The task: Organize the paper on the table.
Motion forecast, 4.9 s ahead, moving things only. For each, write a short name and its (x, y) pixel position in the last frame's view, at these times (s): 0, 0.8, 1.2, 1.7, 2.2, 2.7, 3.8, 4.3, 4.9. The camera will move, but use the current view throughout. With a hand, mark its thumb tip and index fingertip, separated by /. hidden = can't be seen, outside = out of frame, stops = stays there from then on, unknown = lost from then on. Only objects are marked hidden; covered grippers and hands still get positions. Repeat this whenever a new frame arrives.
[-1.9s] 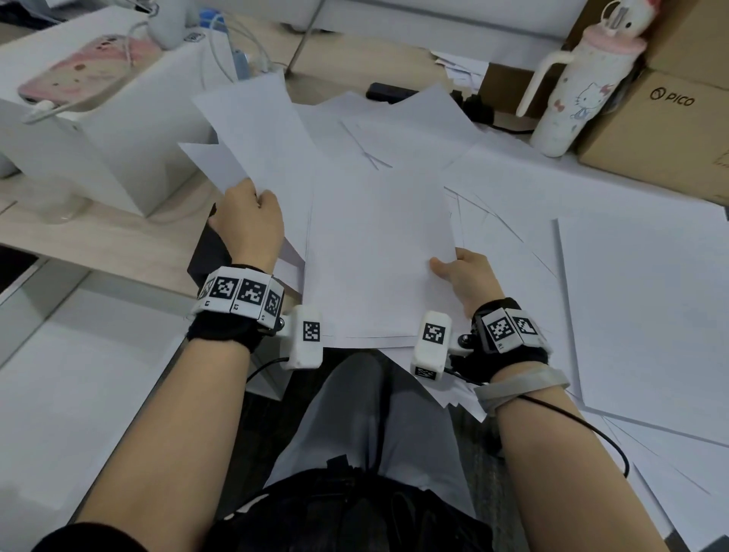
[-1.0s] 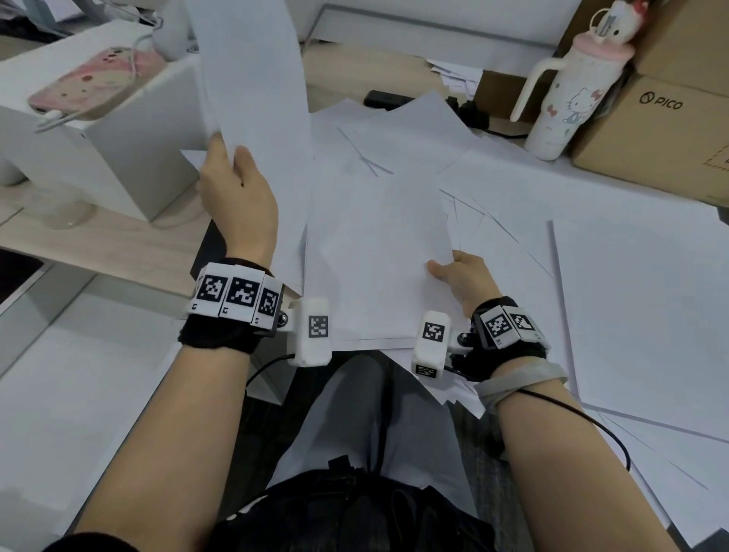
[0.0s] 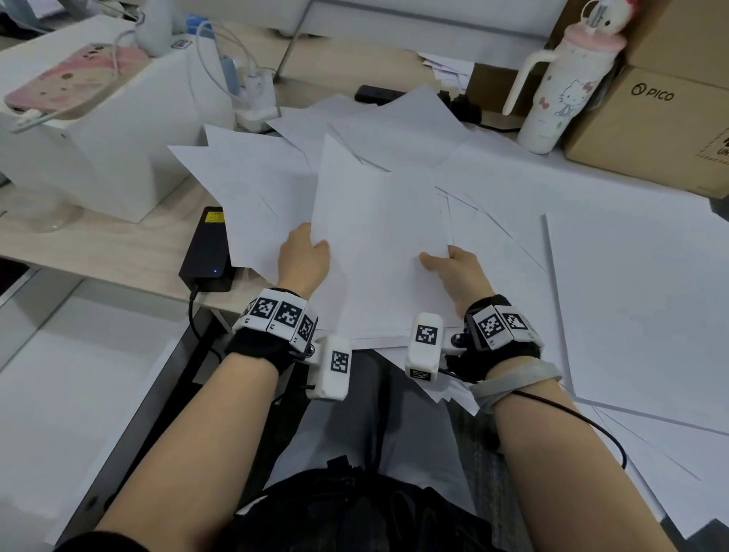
stack of white paper: (378, 259) (413, 115) (413, 143) (414, 148) (381, 223) (373, 239) (373, 258) (369, 249) (376, 242)
white paper sheet: hidden hidden hidden hidden (260, 189) (260, 178) (324, 190) (366, 237) hidden
left hand: (319, 241)/(322, 237) (308, 157)/(303, 128) (325, 149)/(330, 149) (332, 168)/(340, 171) (244, 224)/(221, 199) (253, 217)/(254, 218) (270, 194)/(268, 176) (292, 265)/(293, 235) (247, 214)/(230, 192)
right hand: (422, 257)/(422, 259) (463, 194)/(469, 172) (443, 214)/(446, 201) (431, 224)/(440, 216) (410, 255)/(415, 254) (408, 261)/(417, 267) (418, 261)/(420, 260) (433, 251)/(439, 261) (430, 257)/(446, 256)

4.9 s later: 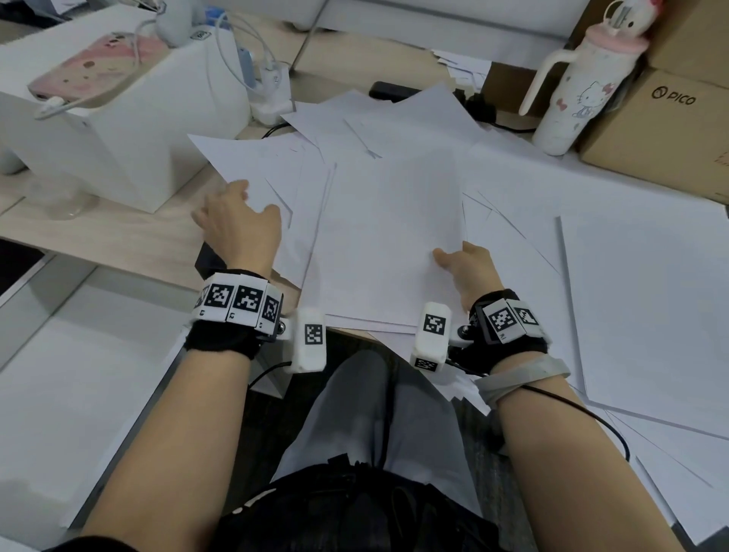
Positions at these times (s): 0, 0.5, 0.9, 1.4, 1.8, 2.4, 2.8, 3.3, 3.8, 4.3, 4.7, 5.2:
stack of white paper: (390, 239) (387, 242) (386, 241) (386, 243) (386, 244) (389, 245) (387, 241) (407, 178) (441, 136) (445, 137) (442, 145) (434, 216)
white paper sheet: (260, 188) (275, 153) (253, 155) (221, 135) (267, 132) (372, 237) (395, 232) hidden hidden hidden hidden hidden
left hand: (264, 208)/(247, 185) (285, 198)/(261, 180) (259, 198)/(257, 204) (263, 207)/(271, 204) (273, 120)/(284, 114) (328, 239)/(320, 222) (337, 252)/(327, 235) (332, 217)/(321, 199) (354, 199)/(352, 155) (375, 139)/(353, 104) (369, 158)/(367, 146) (311, 247)/(288, 230)
right hand: (445, 256)/(460, 255) (437, 257)/(453, 260) (437, 256)/(441, 257) (441, 254)/(461, 258) (436, 258)/(455, 262) (439, 251)/(446, 261) (434, 252)/(438, 258) (462, 227)/(458, 212) (493, 212)/(504, 188) (483, 211)/(502, 188) (467, 224)/(483, 209) (478, 253)/(483, 258)

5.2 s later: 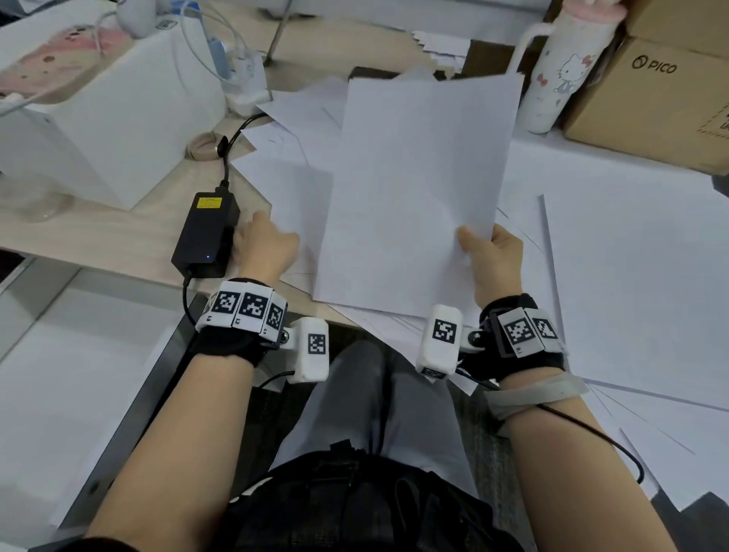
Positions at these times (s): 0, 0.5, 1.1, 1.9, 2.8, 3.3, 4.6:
stack of white paper: (412, 199) (407, 226) (407, 225) (407, 226) (406, 233) (401, 236) (397, 222)
white paper sheet: (296, 211) (303, 206) (301, 205) (288, 158) (374, 225) (387, 234) hidden
left hand: (290, 236)/(268, 221) (278, 224)/(265, 200) (287, 229)/(283, 219) (236, 138)/(237, 144) (295, 226)/(304, 198) (308, 237)/(308, 215) (301, 196)/(296, 204)
right hand: (458, 234)/(462, 238) (452, 252)/(455, 263) (454, 252)/(460, 261) (454, 252)/(456, 262) (458, 251)/(462, 260) (467, 248)/(478, 261) (461, 250)/(448, 231)

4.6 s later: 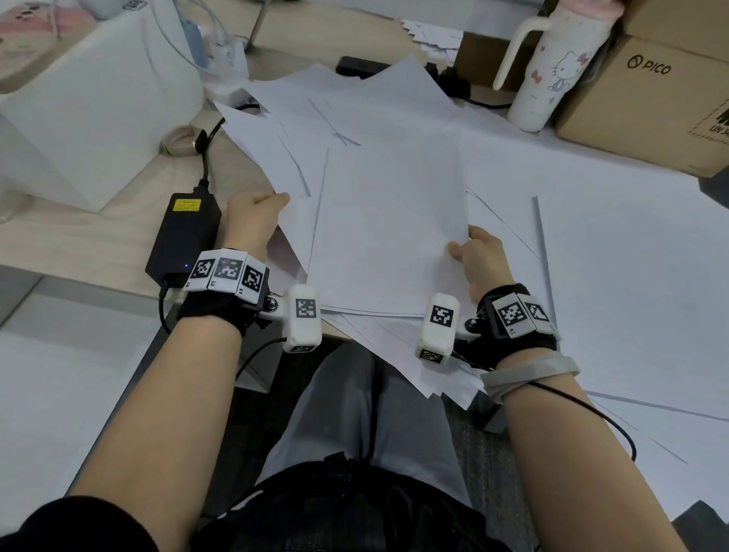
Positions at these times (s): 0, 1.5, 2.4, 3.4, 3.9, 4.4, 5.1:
stack of white paper: (390, 225) (384, 242) (394, 227) (389, 239) (394, 235) (388, 238) (388, 238)
white paper sheet: (276, 176) (341, 136) (392, 223) hidden hidden hidden hidden
white paper sheet: hidden hidden (264, 240) (285, 223) (285, 204) (268, 221) (237, 102)
left hand: (288, 197)/(282, 207) (282, 110)/(291, 100) (337, 224)/(346, 217) (298, 248)/(291, 232) (281, 226)/(287, 218) (288, 243)/(279, 233) (191, 108)/(204, 96)
right hand: (455, 255)/(442, 235) (454, 257)/(443, 245) (445, 251)/(449, 257) (449, 263)/(449, 260) stops

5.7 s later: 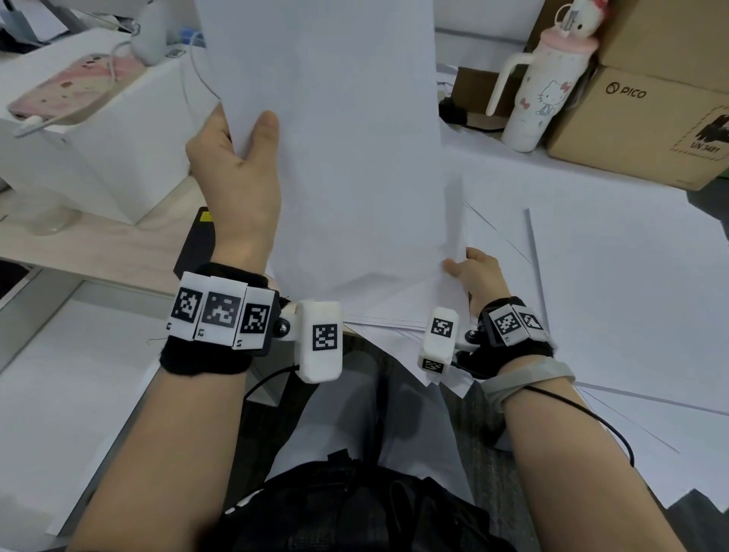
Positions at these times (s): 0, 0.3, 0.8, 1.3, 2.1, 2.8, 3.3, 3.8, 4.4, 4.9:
stack of white paper: (393, 267) (393, 259) (400, 251) (400, 217) (437, 153) (467, 166) (571, 219) (612, 281) (613, 304) (630, 302)
white paper sheet: (342, 131) (381, 191) (391, 223) hidden hidden hidden hidden hidden hidden hidden
left hand: (271, 115)/(271, 103) (335, 174)/(334, 176) (352, 205)/(350, 216) (339, 209)/(329, 227) (359, 170)/(364, 169) (391, 205)/(391, 199) (498, 242)/(492, 251) (547, 283)/(561, 281) (560, 299)/(566, 292) (515, 280)/(512, 264)
right hand: (445, 269)/(439, 260) (451, 273)/(440, 258) (444, 254)/(442, 256) (449, 261)/(447, 236) (475, 229)/(487, 207) (511, 244)/(522, 239) (643, 310)/(650, 306) (706, 346)/(707, 334) (716, 358)/(720, 342) (675, 343)/(658, 322)

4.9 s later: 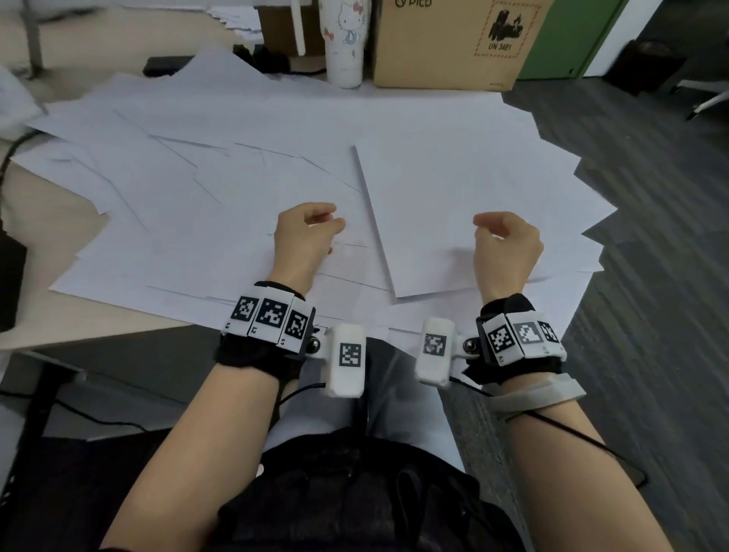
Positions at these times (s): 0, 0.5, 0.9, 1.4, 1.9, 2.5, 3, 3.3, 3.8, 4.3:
small bunch of white sheets: hidden hidden (157, 269) (157, 269) (133, 253) (38, 227) outside (41, 148) outside (85, 110)
left hand: (340, 218)/(336, 204) (187, 249)/(178, 230) (116, 287)/(72, 268) (88, 266)/(49, 248) (98, 243)/(99, 236) outside outside outside outside outside
right hand: (488, 233)/(473, 218) (332, 236)/(312, 231) (206, 275)/(203, 242) (175, 302)/(193, 238) (168, 285)/(192, 233) (136, 234)/(176, 201) (112, 253)/(85, 241) (171, 204)/(146, 211) (150, 92)/(118, 63) (196, 124)/(206, 102)

